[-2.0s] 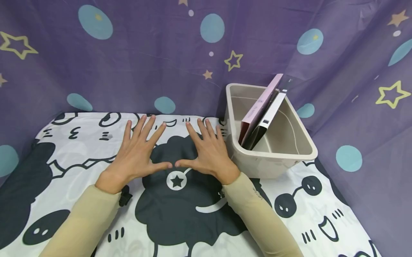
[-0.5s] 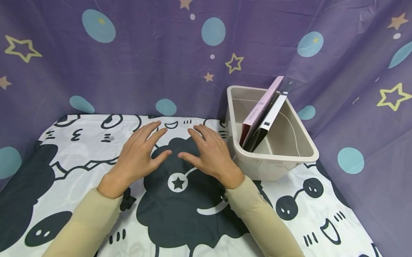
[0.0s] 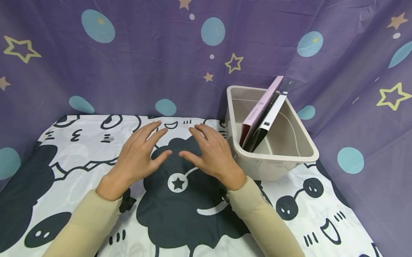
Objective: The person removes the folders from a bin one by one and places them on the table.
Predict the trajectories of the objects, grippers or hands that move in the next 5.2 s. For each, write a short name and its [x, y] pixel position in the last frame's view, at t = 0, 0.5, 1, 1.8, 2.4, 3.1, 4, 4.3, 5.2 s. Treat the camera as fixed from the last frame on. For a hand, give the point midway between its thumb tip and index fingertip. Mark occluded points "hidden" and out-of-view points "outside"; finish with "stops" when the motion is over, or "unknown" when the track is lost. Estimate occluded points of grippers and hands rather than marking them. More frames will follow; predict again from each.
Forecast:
right hand: [180, 142] [182, 140] [183, 140] [187, 138] [199, 143] [217, 142] [257, 140] [266, 138] [282, 139]

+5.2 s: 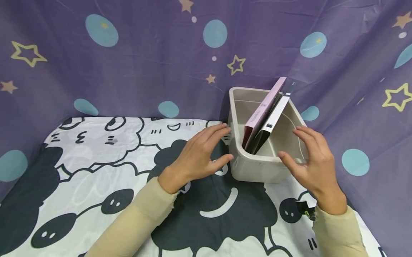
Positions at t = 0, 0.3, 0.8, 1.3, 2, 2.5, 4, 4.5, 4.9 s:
right hand: [284, 141] [290, 141] [296, 140] stops

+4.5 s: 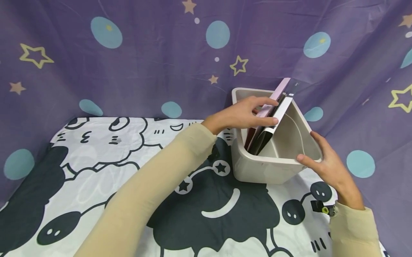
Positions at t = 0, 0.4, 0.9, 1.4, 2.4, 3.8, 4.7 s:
left hand: [272, 111] [268, 112] [263, 117] [259, 116] [256, 116] [253, 115] [249, 111]

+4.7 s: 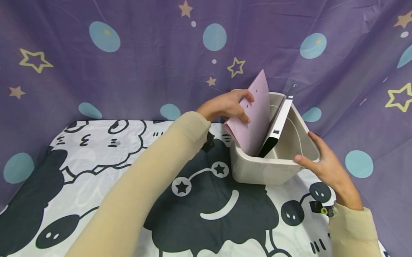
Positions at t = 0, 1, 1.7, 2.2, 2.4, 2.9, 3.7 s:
pink folder: [254, 116] [252, 113] [250, 110] [248, 109] [247, 108] [244, 106] [239, 104]
left hand: [246, 112] [243, 108] [238, 106] [234, 103] [233, 102] [229, 101] [221, 98]

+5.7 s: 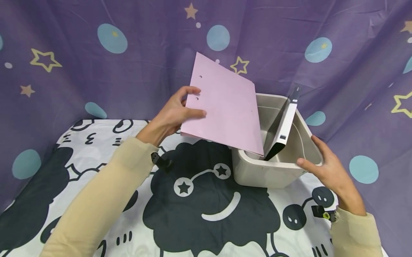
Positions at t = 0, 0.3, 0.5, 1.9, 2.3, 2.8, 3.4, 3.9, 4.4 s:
pink folder: [225, 106] [223, 107] [221, 108] [207, 116] [202, 118] [193, 121] [188, 123] [187, 127] [188, 130]
left hand: [198, 103] [195, 105] [193, 107] [176, 116] [169, 118] [160, 121] [154, 124] [153, 129] [154, 133]

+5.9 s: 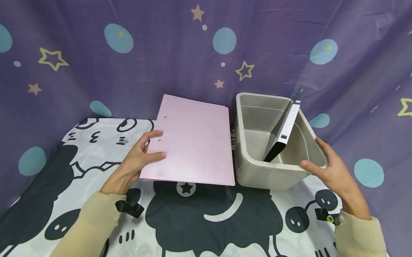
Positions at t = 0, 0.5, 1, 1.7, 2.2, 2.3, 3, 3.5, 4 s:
pink folder: [191, 142] [193, 145] [195, 147] [198, 151] [199, 154] [200, 155] [201, 157] stops
left hand: [159, 144] [163, 145] [165, 148] [169, 151] [173, 155] [173, 155] [175, 156] stops

